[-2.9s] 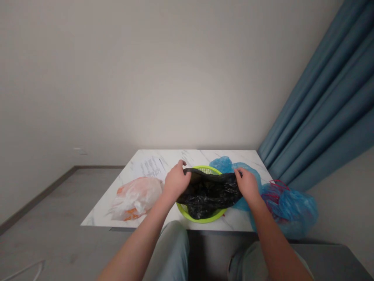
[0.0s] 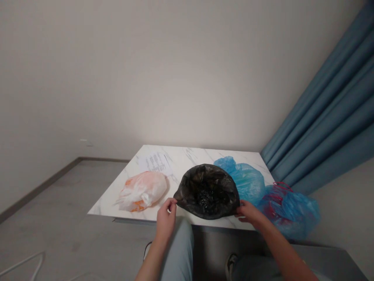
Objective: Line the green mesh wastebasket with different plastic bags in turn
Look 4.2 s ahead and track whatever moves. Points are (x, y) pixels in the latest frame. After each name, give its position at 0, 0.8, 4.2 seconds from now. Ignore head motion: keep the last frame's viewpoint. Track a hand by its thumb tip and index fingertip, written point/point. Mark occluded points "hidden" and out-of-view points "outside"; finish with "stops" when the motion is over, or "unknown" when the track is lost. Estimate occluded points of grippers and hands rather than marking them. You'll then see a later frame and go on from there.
left hand: (175, 204)/(177, 204) (211, 191)/(214, 190) (219, 197)/(217, 199)
right hand: (237, 208)/(235, 204) (230, 185)/(225, 172) (213, 179)/(213, 183)

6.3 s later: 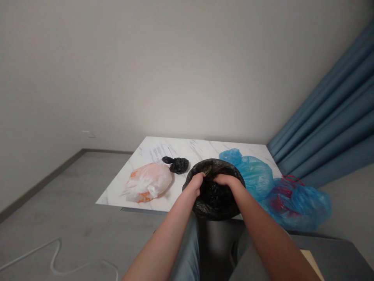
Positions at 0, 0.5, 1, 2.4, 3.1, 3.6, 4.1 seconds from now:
left hand: (208, 175)/(209, 177) (216, 207)/(216, 204) (214, 221)/(215, 222) (199, 187)/(196, 171) unknown

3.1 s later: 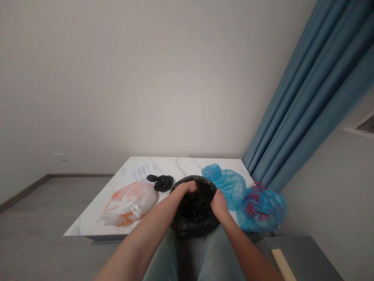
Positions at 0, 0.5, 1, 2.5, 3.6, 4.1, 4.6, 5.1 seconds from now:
right hand: (215, 200)/(216, 190) (223, 259)/(233, 249) (219, 257)/(229, 243) (233, 209)/(226, 214) (223, 209)/(224, 210) (223, 212)/(222, 213) (212, 188)/(211, 188) (206, 191)/(207, 191)

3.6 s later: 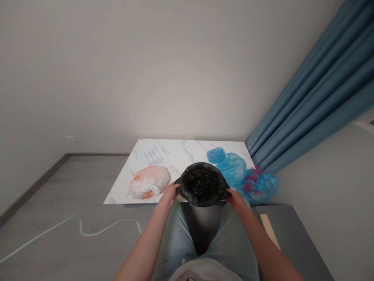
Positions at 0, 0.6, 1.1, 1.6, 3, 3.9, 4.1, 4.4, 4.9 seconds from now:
left hand: (181, 185)/(179, 184) (176, 178)/(171, 176) (186, 202)/(185, 203) (187, 199)/(185, 205) (178, 175)/(174, 180) (187, 166)/(184, 166) (187, 162)/(185, 163) (186, 162)/(183, 161) (184, 198)/(184, 200)
right hand: (226, 189)/(227, 189) (227, 191)/(226, 192) (217, 172)/(216, 171) (212, 174)/(213, 174) (223, 184)/(226, 181) (216, 199)/(217, 201) (214, 197)/(214, 199) (219, 190)/(218, 193) unknown

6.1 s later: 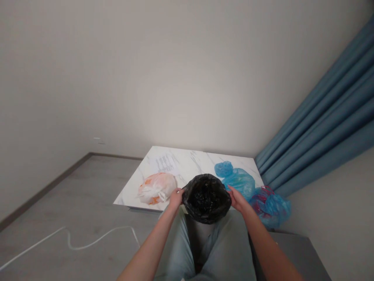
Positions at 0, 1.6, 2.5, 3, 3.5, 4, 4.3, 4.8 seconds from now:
left hand: (186, 189)/(183, 193) (182, 187)/(185, 191) (186, 196)/(180, 188) (172, 202)/(172, 201) (168, 188)/(169, 191) (164, 184)/(169, 179) (175, 187)/(169, 180) (184, 184)/(189, 185)
right hand: (227, 187)/(224, 192) (224, 174)/(222, 179) (229, 191)/(231, 195) (236, 195)/(237, 196) (237, 189)/(235, 189) (236, 186)/(235, 182) (232, 185)/(228, 187) (221, 183)/(220, 184)

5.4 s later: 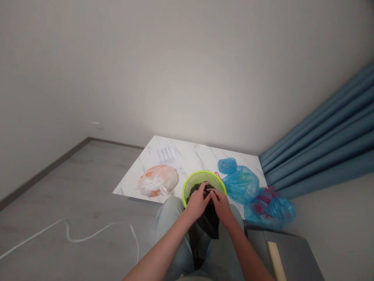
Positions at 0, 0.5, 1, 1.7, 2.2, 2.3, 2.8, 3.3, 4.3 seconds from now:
black plastic bin liner: (207, 209) (207, 207) (209, 207) (206, 199) (201, 198) (203, 199) (203, 196) (205, 196) (197, 141)
left hand: (211, 193)/(211, 185) (206, 187)/(205, 189) (211, 196)/(210, 191) (202, 197)/(205, 200) (200, 195)/(205, 193) (202, 198)/(206, 195) (184, 186)/(185, 184) (196, 194)/(199, 188) (183, 128)/(183, 123)
right hand: (211, 192)/(206, 190) (212, 188)/(206, 188) (210, 185)/(209, 190) (216, 197)/(210, 192) (211, 196)/(208, 195) (211, 195)/(209, 199) (228, 202)/(228, 209) (218, 200)/(217, 201) (226, 237)/(235, 223)

